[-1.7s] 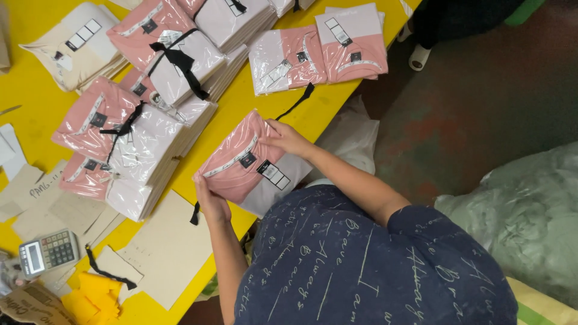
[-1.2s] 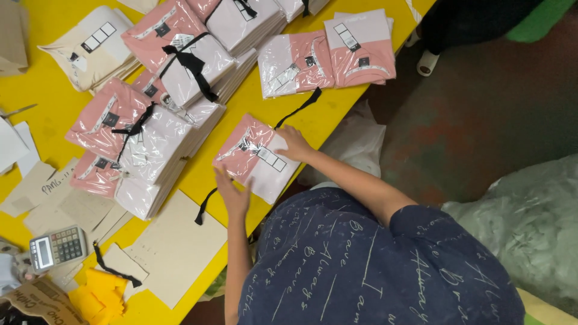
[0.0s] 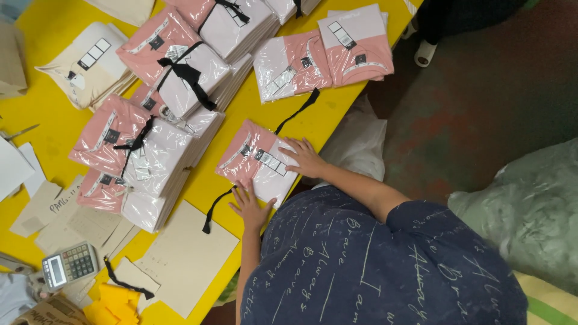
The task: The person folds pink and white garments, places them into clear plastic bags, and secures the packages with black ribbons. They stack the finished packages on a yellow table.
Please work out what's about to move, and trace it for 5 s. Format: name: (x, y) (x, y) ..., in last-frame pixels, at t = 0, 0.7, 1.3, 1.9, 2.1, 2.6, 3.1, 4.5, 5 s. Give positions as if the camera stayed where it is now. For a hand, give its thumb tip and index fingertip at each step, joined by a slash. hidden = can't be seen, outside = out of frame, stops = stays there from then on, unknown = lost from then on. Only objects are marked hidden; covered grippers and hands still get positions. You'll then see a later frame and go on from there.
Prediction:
bagged pink and white shirt: (356, 45) (356, 45) (356, 45) (356, 45) (356, 45) (356, 45) (356, 44) (251, 164) (257, 159)
left hand: (277, 195)/(251, 176) (276, 195)/(250, 177) (276, 195)/(250, 177) (276, 195)/(250, 177) (276, 195)/(249, 177) (276, 195)/(249, 178) (275, 196)/(249, 177) (236, 178)/(228, 171) (234, 178)/(234, 176)

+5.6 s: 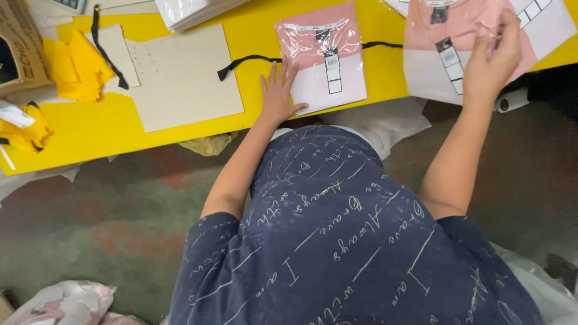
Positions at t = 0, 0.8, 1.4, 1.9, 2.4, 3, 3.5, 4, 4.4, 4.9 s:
bagged pink and white shirt: (454, 47) (321, 59) (320, 64) (320, 64) hidden hidden hidden hidden hidden hidden
bagged pink and white shirt: (396, 5) (396, 5) (444, 4) (460, 12) (358, 54) (328, 62) (336, 91) stops
bagged pink and white shirt: (542, 23) (542, 23) (542, 23) (542, 23) (542, 23) (523, 34) (465, 38) (327, 57) (326, 50) (325, 29)
left hand: (308, 105)/(298, 63) (286, 94)/(289, 62) (298, 95)/(285, 86) (295, 91)/(272, 70) (309, 69)/(300, 51) (290, 80)/(265, 62) (334, 87)/(293, 37) (304, 68)/(306, 61) (295, 56)/(287, 47) (317, 69)/(318, 56)
right hand: (489, 38)/(498, 12) (357, 44)/(362, 34) (460, 39)/(458, 46) (556, 7)/(577, 4) (409, 5)/outside (509, 64)/(524, 56) (523, 18)/(515, 9) (376, 22)/(393, 8) (368, 40)/(373, 27) (366, 47)/(431, 54)

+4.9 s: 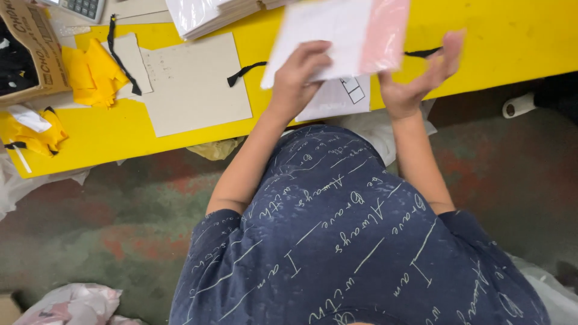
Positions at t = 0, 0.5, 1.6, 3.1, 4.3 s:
bagged pink and white shirt: (336, 38) (335, 59) (347, 53) (366, 73) (365, 64)
left hand: (325, 75)/(327, 63) (321, 59)/(328, 37) (331, 57)/(330, 31) outside/(392, 5) (386, 19)/(384, 17)
right hand: (375, 54)/(439, 61) (346, 94)/(346, 83) (424, 77)/(420, 79) (433, 68)/(433, 69) (441, 76)/(439, 75)

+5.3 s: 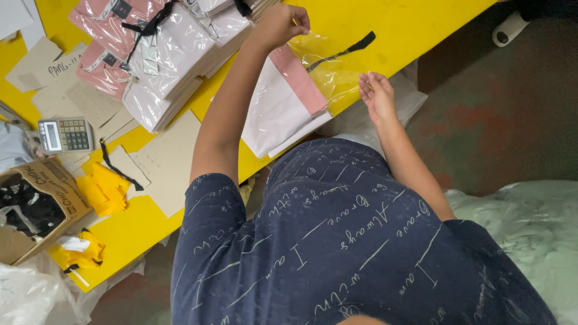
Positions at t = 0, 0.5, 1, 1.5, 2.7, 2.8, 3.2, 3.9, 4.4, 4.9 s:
bagged pink and white shirt: (278, 101) (280, 102) (281, 101) (281, 100) (267, 97) (266, 98) (263, 101) (266, 99) stops
left hand: (308, 32)/(308, 29) (316, 40)/(315, 33) (316, 32)/(317, 31) (317, 22)/(323, 21) (305, 31)/(302, 24) (305, 28)/(301, 25) (307, 27)/(300, 26) (313, 14)/(311, 14) outside (293, 140)/(289, 98)
right hand: (370, 74)/(369, 73) (372, 74)/(371, 74) (371, 76)/(371, 75) (371, 73)/(371, 74) (315, 20)/(319, 17) (314, 18)/(318, 19) (318, 19)/(316, 21) (322, 13)/(326, 5) (333, 10)/(338, 3) (343, 68)/(340, 65)

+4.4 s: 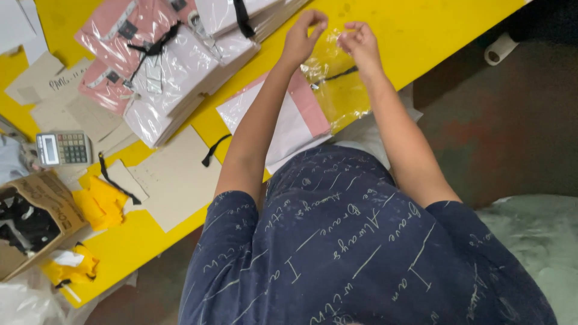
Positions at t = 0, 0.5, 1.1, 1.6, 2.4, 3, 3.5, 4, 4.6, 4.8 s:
bagged pink and white shirt: (275, 116) (276, 113) (270, 117) (250, 112) (268, 110) (265, 113) (265, 112) (267, 114) stops
left hand: (325, 25)/(324, 22) (300, 156)/(297, 116) (287, 149)/(289, 137) (262, 146)/(254, 141) (263, 140)/(259, 136) (279, 131)/(265, 108) (281, 124)/(272, 102) (279, 125)/(276, 105) stops
right hand: (342, 34)/(346, 27) (350, 88)/(347, 85) (300, 153)/(293, 131) (279, 103)/(282, 101) (311, 68)/(307, 62) (344, 135)/(343, 129) (335, 169)/(335, 168) (354, 175)/(352, 175) (345, 171)/(343, 168) (344, 170)/(340, 164)

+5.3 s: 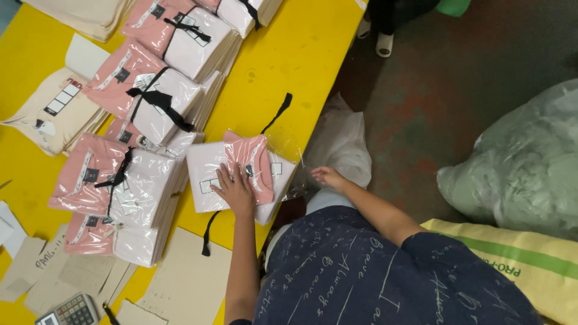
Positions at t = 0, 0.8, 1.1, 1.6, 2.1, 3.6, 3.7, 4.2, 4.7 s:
bagged pink and white shirt: (231, 173) (238, 164) (236, 162) (250, 159) (248, 161) (243, 167) (243, 161) (230, 152) (234, 162)
left hand: (245, 175)/(236, 163) (232, 189)/(207, 207) (253, 187)/(228, 201) (265, 181)/(230, 187) (254, 182)/(225, 186) (247, 189)/(239, 180) (259, 187)/(234, 193) (259, 159)/(238, 145) (256, 194)/(244, 178)
right hand: (317, 174)/(311, 171) (298, 165)/(289, 163) (294, 177)/(287, 174) (280, 179)/(263, 171) (275, 178)/(264, 169) (275, 173)/(268, 190) (263, 179)/(249, 168) (254, 156)/(249, 148) (291, 144)/(282, 132)

